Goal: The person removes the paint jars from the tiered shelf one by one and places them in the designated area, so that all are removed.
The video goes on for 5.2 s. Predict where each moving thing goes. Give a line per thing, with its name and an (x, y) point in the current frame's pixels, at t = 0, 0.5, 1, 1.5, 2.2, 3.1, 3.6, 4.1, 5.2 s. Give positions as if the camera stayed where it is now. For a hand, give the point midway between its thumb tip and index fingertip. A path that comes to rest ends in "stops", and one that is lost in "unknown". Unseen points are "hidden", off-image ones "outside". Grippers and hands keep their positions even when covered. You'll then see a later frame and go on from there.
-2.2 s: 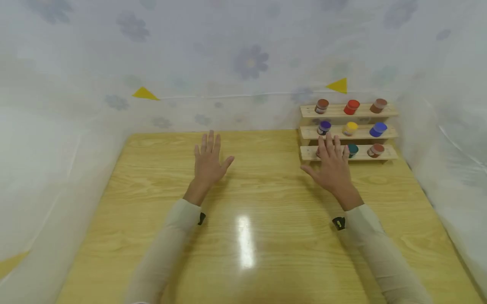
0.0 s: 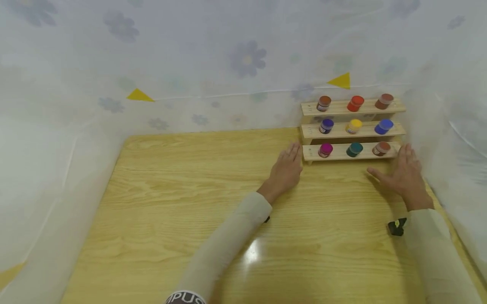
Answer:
left hand: (305, 157) (315, 166) (317, 167) (319, 167) (318, 168) (318, 167) (319, 168) stops

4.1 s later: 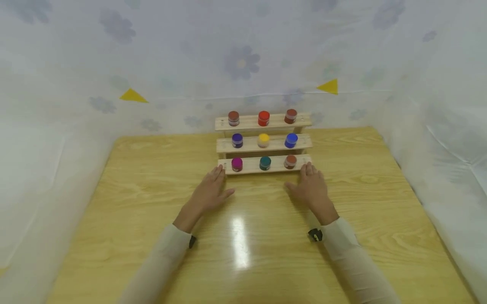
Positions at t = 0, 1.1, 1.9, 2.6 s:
left hand: (232, 180) (232, 178) (230, 166) (230, 167)
right hand: (300, 173) (301, 175) (303, 175) (305, 127)

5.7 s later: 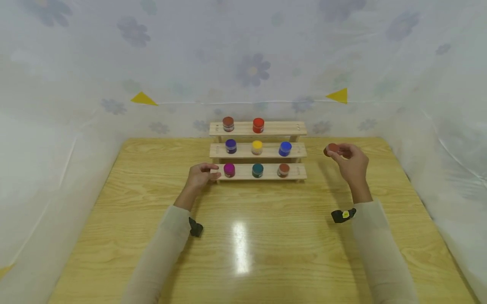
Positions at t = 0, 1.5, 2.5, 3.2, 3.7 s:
dark brown paint jar: (332, 150) (327, 169) (326, 169) (326, 169) hidden
right hand: (336, 148) (333, 168) (336, 154) (321, 128) (301, 116)

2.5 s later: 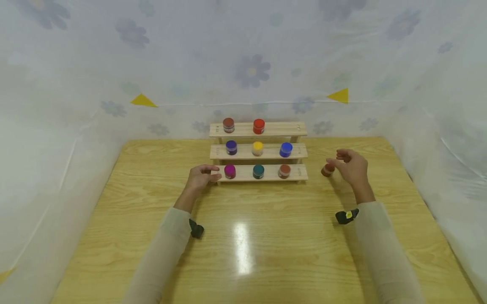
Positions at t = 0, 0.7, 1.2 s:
right hand: (337, 155) (322, 128) (302, 116)

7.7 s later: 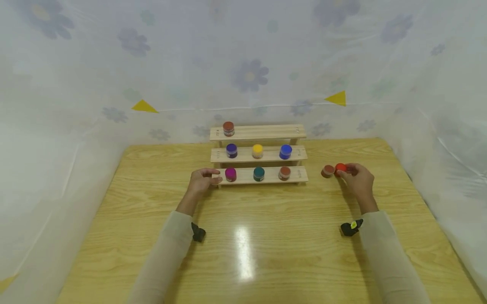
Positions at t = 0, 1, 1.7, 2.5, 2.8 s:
right hand: (347, 168) (349, 166) (345, 145) (320, 122) (306, 117)

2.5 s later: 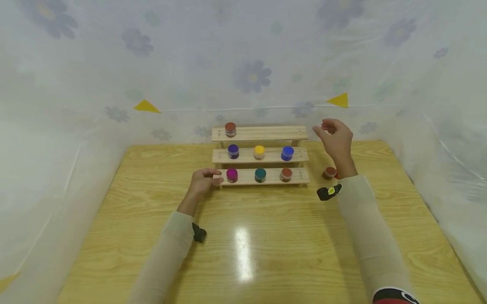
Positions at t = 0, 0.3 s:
right hand: (322, 124) (308, 118)

